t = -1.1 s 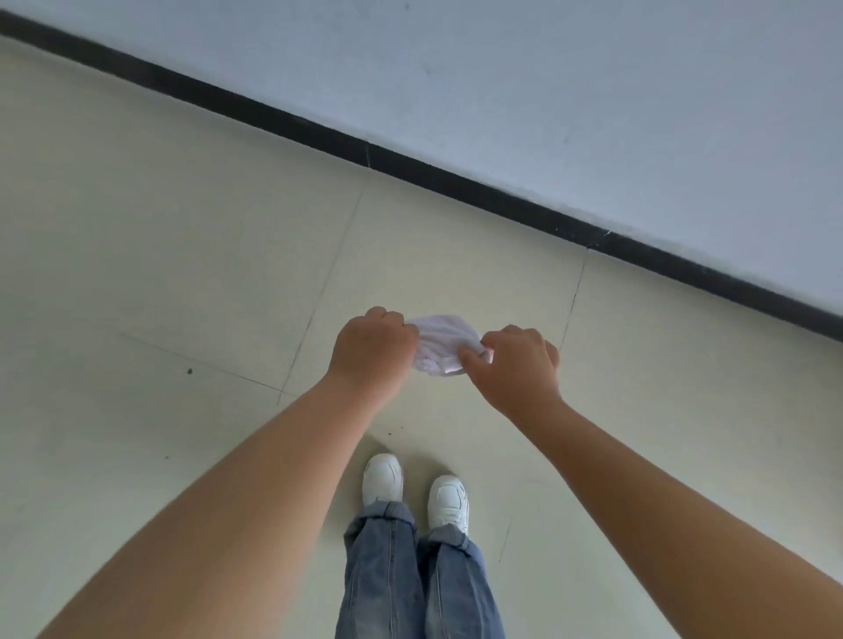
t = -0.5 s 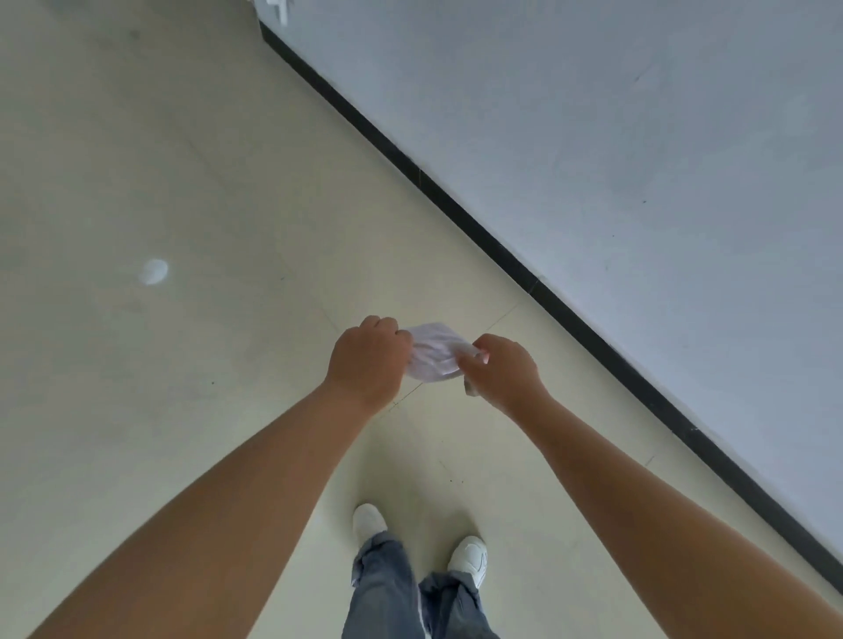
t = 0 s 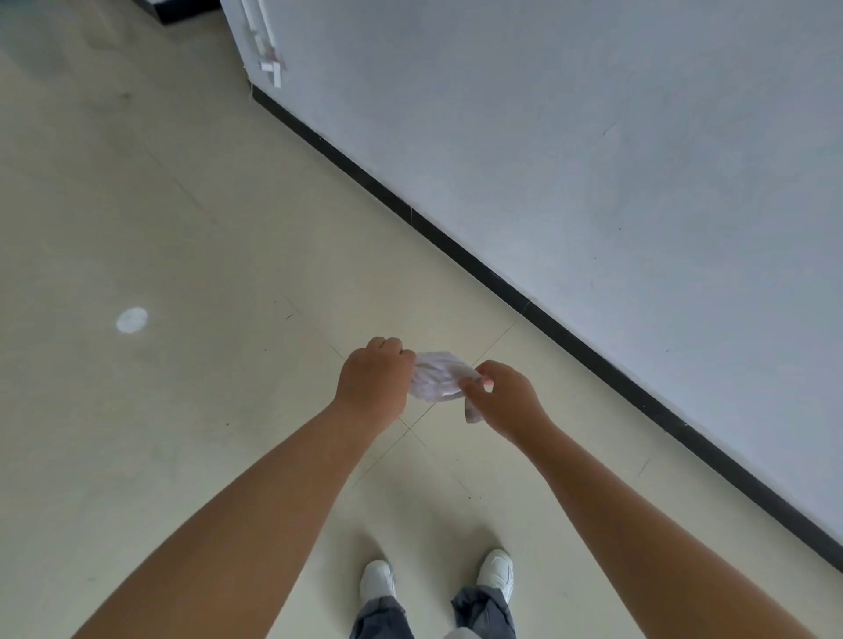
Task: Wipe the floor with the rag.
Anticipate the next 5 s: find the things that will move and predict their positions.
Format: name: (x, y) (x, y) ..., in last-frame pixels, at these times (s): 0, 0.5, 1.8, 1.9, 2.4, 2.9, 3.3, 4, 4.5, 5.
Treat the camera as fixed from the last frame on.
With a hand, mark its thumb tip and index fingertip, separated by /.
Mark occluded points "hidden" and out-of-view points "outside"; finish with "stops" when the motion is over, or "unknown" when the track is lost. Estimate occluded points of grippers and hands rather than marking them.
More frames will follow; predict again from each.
pale lilac rag: (440, 377) (245, 283) outside outside outside outside outside outside outside outside
left hand: (387, 364)/(401, 350) (174, 263)/(197, 254) outside outside outside outside outside outside outside outside
right hand: (470, 380)/(475, 400) (267, 271)/(265, 287) outside outside outside outside outside outside outside outside

